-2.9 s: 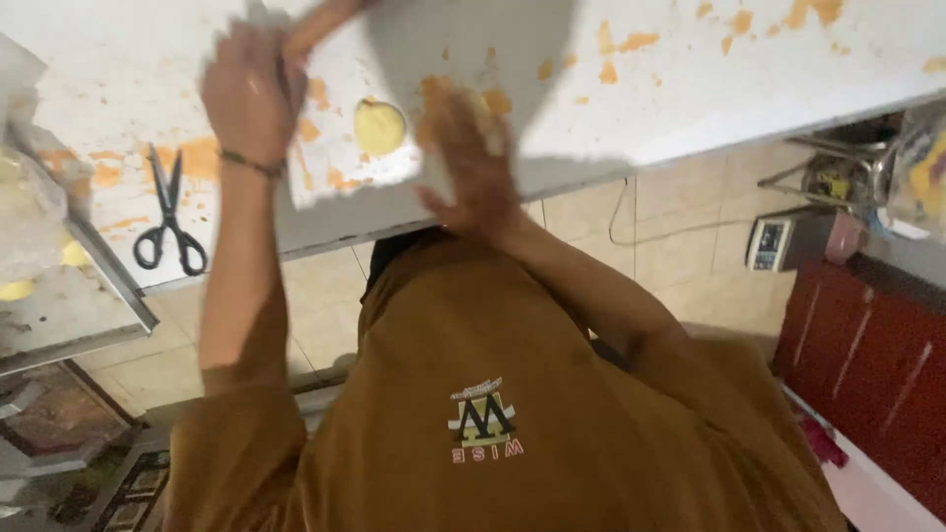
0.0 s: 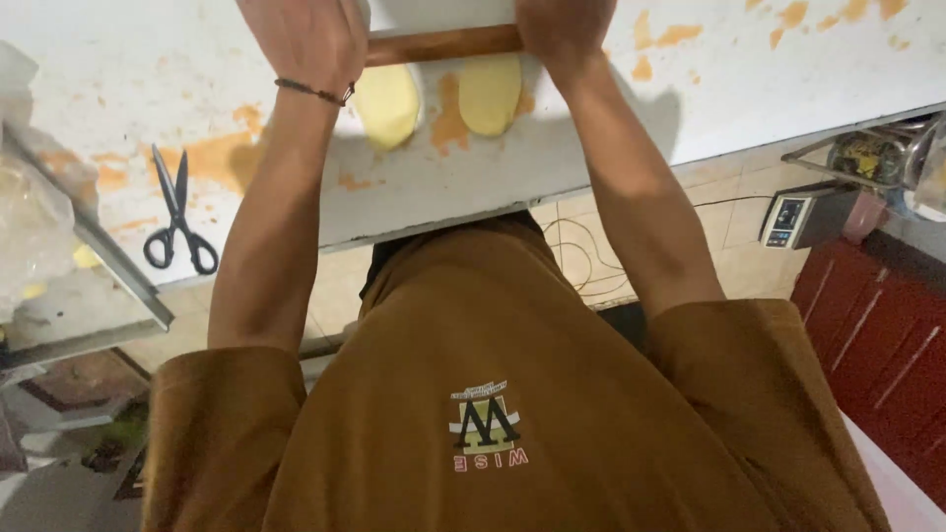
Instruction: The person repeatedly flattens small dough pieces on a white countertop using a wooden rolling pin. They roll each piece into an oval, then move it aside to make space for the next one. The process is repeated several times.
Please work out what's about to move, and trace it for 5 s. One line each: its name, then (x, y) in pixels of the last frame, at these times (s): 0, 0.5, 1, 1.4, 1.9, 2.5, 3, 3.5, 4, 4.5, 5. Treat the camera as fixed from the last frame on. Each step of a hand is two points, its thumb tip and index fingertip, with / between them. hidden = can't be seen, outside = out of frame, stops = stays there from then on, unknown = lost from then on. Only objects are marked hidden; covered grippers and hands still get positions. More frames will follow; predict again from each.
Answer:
wooden rolling pin: (440, 44) (453, 76) (448, 46) (457, 74) (446, 26) (457, 119) (469, 171) outside (444, 80) (443, 48) (441, 50)
left hand: outside/(329, 7) (384, 60)/(355, 58) outside (382, 54)/(355, 69) (370, 31)/(348, 13) (391, 95)/(346, 47) (409, 200)/(400, 177) outside (370, 58)/(345, 56) (367, 14)/outside (378, 64)/(343, 36)
right hand: (515, 17)/(533, 38) (521, 25)/(547, 38) outside (519, 23)/(547, 32) outside/(546, 2) (516, 68)/(533, 11) (515, 174)/(528, 138) outside (508, 36)/(537, 51) unknown

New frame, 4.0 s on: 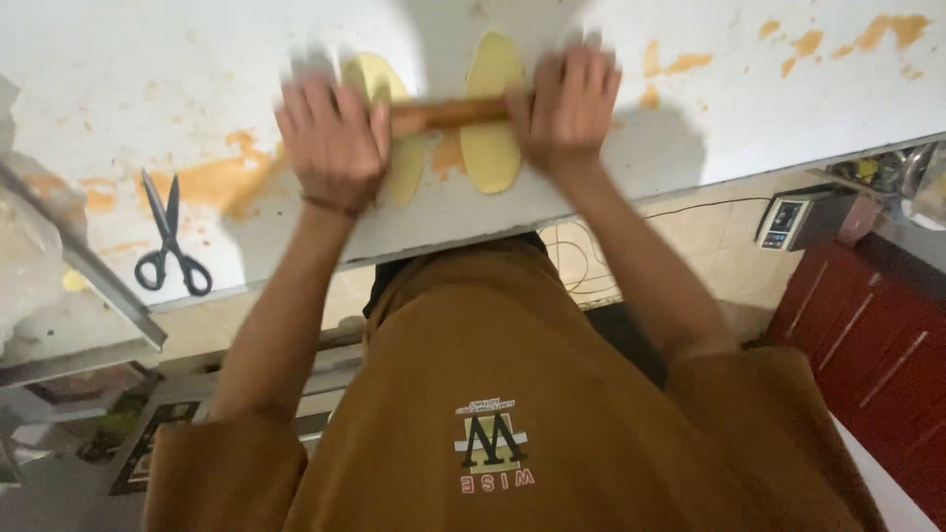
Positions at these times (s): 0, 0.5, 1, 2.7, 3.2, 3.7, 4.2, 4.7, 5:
wooden rolling pin: (449, 114) (448, 77) (445, 76) outside outside stops
yellow dough piece: (492, 114) (492, 114) (492, 114) (492, 114) (496, 158) (519, 219) (743, 225) outside (941, 46)
left hand: (374, 96)/(347, 89) (370, 45)/(341, 17) (381, 97)/(345, 68) outside/(281, 34) (372, 64)/(343, 26) (496, 166)/(500, 153) (692, 208)/(707, 196) outside (876, 97)/(871, 99)

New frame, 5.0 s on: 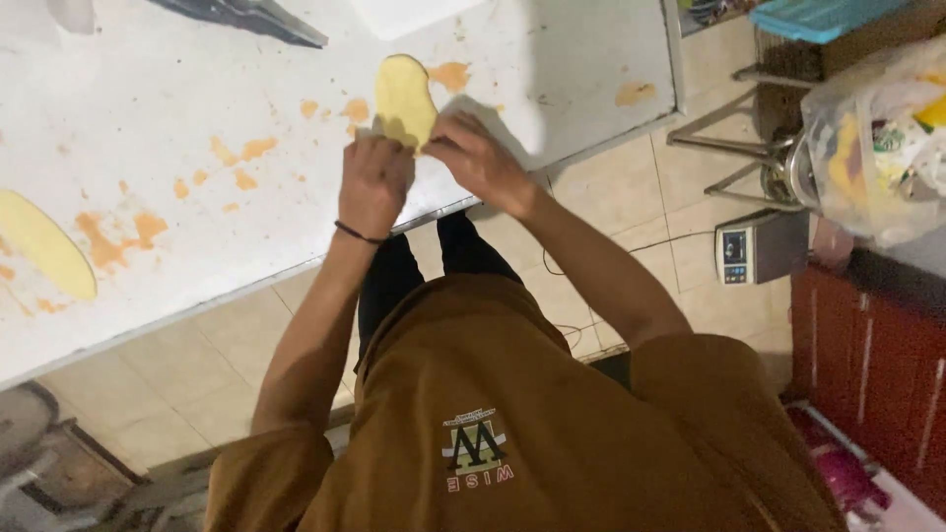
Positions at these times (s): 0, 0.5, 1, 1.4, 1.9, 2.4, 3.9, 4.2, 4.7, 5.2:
yellow dough piece: (41, 244) (41, 244) (41, 244) (41, 244) (41, 244) (56, 232) (240, 82) (303, 119) (300, 115) (323, 132)
yellow dough piece: (404, 100) (405, 110) (411, 122) (412, 116) (420, 121) stops
left hand: (403, 148)/(407, 150) (410, 169)/(413, 166) (416, 198)/(417, 183) (431, 199)/(432, 172) (152, 247)/(137, 224) (25, 218)/outside (201, 117)/(215, 117) (293, 173)/(306, 176) (292, 162)/(297, 169) (311, 170)/(318, 180)
right hand: (423, 145)/(420, 148) (435, 154)/(432, 161) (446, 191)/(435, 175) (442, 218)/(428, 183) (260, 247)/(257, 236) (43, 229)/outside (258, 99)/(255, 102) (349, 149)/(336, 149) (330, 144)/(331, 145) (353, 150)/(348, 154)

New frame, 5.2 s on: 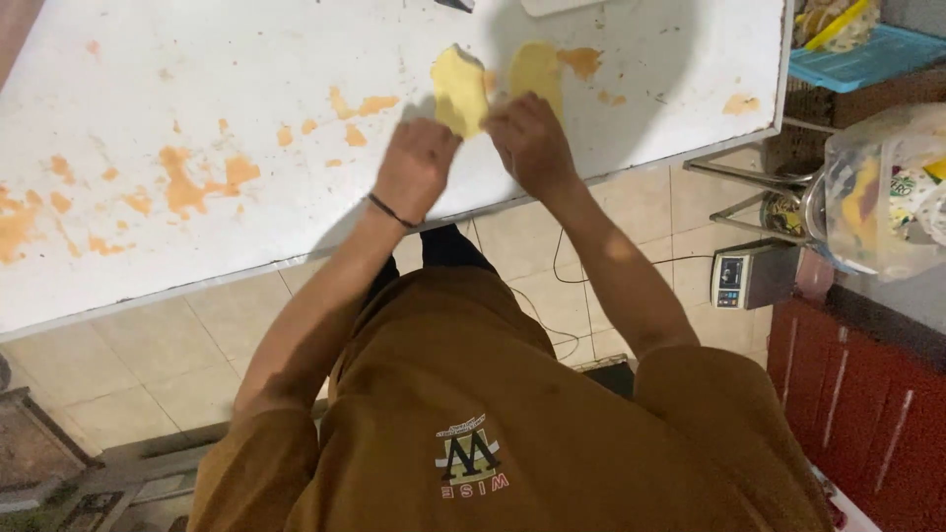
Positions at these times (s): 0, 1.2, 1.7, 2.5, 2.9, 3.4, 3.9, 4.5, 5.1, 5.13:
yellow dough piece: (460, 93) (478, 116) (481, 126) stops
yellow dough piece: hidden hidden hidden hidden hidden outside outside outside (235, 258) (256, 260)
left hand: (447, 129)/(448, 141) (480, 190)/(481, 178) (461, 226)/(465, 204) (333, 262)/(317, 238) (216, 322)/(207, 308) outside outside outside outside (9, 321)/outside
right hand: (494, 115)/(488, 118) (493, 194)/(492, 169) (494, 162)/(497, 164) (605, 184)/(601, 198) (525, 243)/(543, 220) (155, 325)/(165, 309) outside outside (207, 276)/(205, 239) (228, 274)/(229, 236)

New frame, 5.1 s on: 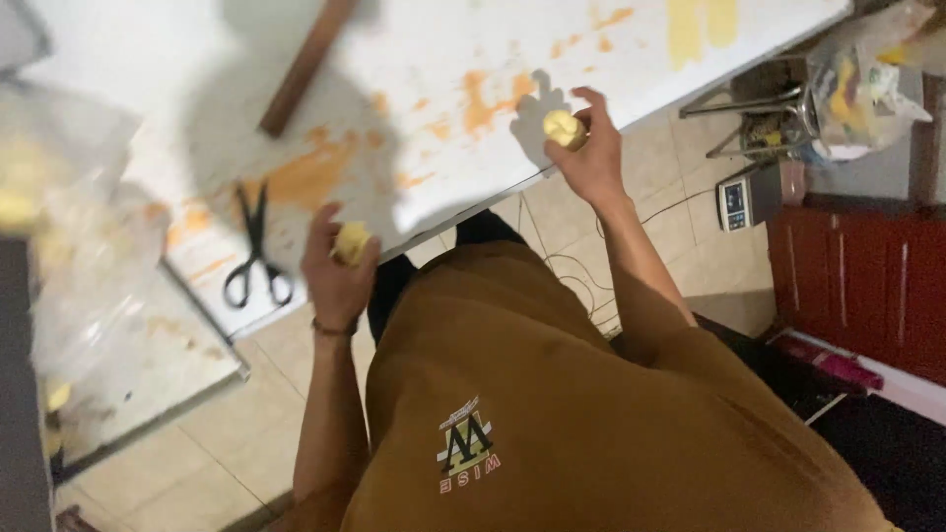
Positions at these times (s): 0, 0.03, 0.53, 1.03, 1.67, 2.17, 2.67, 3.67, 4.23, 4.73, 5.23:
wooden rolling pin: (318, 41) (318, 41) (318, 41) (318, 41) (318, 41) (318, 41) (339, 32) (500, 39) (505, 71) (506, 50) (591, 35)
yellow dough piece: (350, 242) (374, 225) (469, 111) (459, 130) (446, 128) (444, 118) (430, 118) (430, 118) (430, 118) (430, 118) (482, 146)
yellow dough piece: (563, 129) (581, 125) (596, 64) (567, 91) (554, 72) (564, 59) (553, 53) stops
left hand: (371, 236)/(335, 210) (396, 218)/(370, 196) (524, 89)/(503, 72) (504, 99)/(489, 89) (506, 93)/(467, 86) (544, 111)/(498, 69) (328, 59)/(336, 40) (437, 33)/(395, 19) (441, 56)/(397, 70) (451, 67)/(432, 81) (517, 106)/(489, 84)
right hand: (547, 147)/(566, 100) (567, 139)/(591, 90) (587, 62)/(598, 50) (568, 91)/(575, 62) (549, 69)/(568, 49) (548, 110)/(560, 48) (582, 61)/(571, 17) outside (553, 10)/(573, 10) (562, 24)/(577, 18) (630, 9)/outside

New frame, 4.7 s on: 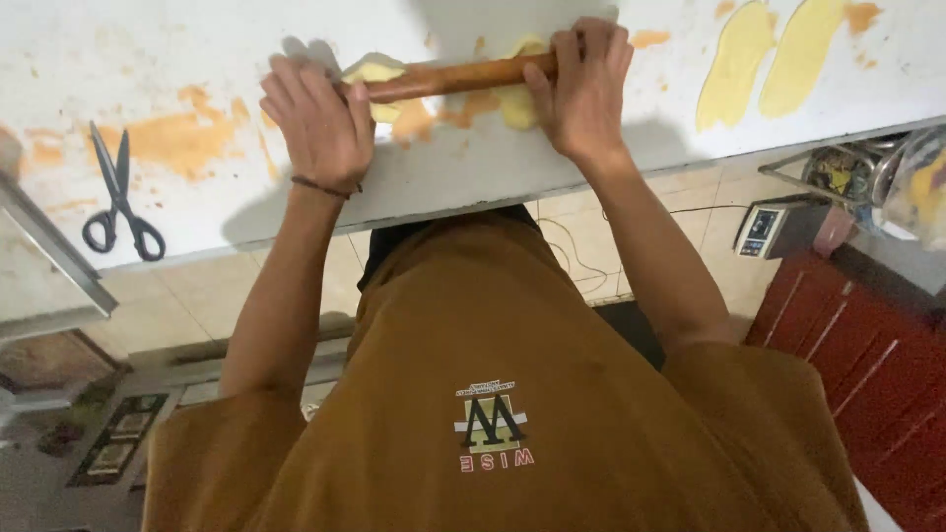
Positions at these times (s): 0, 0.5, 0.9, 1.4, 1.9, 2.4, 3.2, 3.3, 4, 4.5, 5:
wooden rolling pin: (451, 78) (540, 126) (545, 113) (551, 95) (439, 121) (262, 156) (256, 139) (261, 144) (260, 147) (300, 154) (497, 115)
yellow dough piece: (375, 87) (423, 158) (470, 147) (493, 167) (485, 146) (446, 110) (446, 74) (446, 81) (443, 107) (444, 119) (448, 112)
left hand: (356, 92)/(336, 95) (413, 183)/(387, 142) (463, 192)/(444, 171) (546, 127)/(518, 118) (430, 86)/(461, 74) (293, 180)/(311, 161) (302, 172)/(310, 156) (302, 168)/(311, 152) (300, 164)/(307, 148) (337, 186)/(325, 159) (454, 125)/(414, 63)
right hand: (533, 70)/(558, 66) (613, 96)/(705, 62) (488, 142)/(545, 123) (486, 194)/(485, 162) (522, 171)/(503, 144) (447, 122)/(444, 112) (459, 121)/(450, 122) (452, 133)/(447, 137) (433, 152)/(451, 145) (405, 170)/(424, 76) (580, 68)/(587, 88)

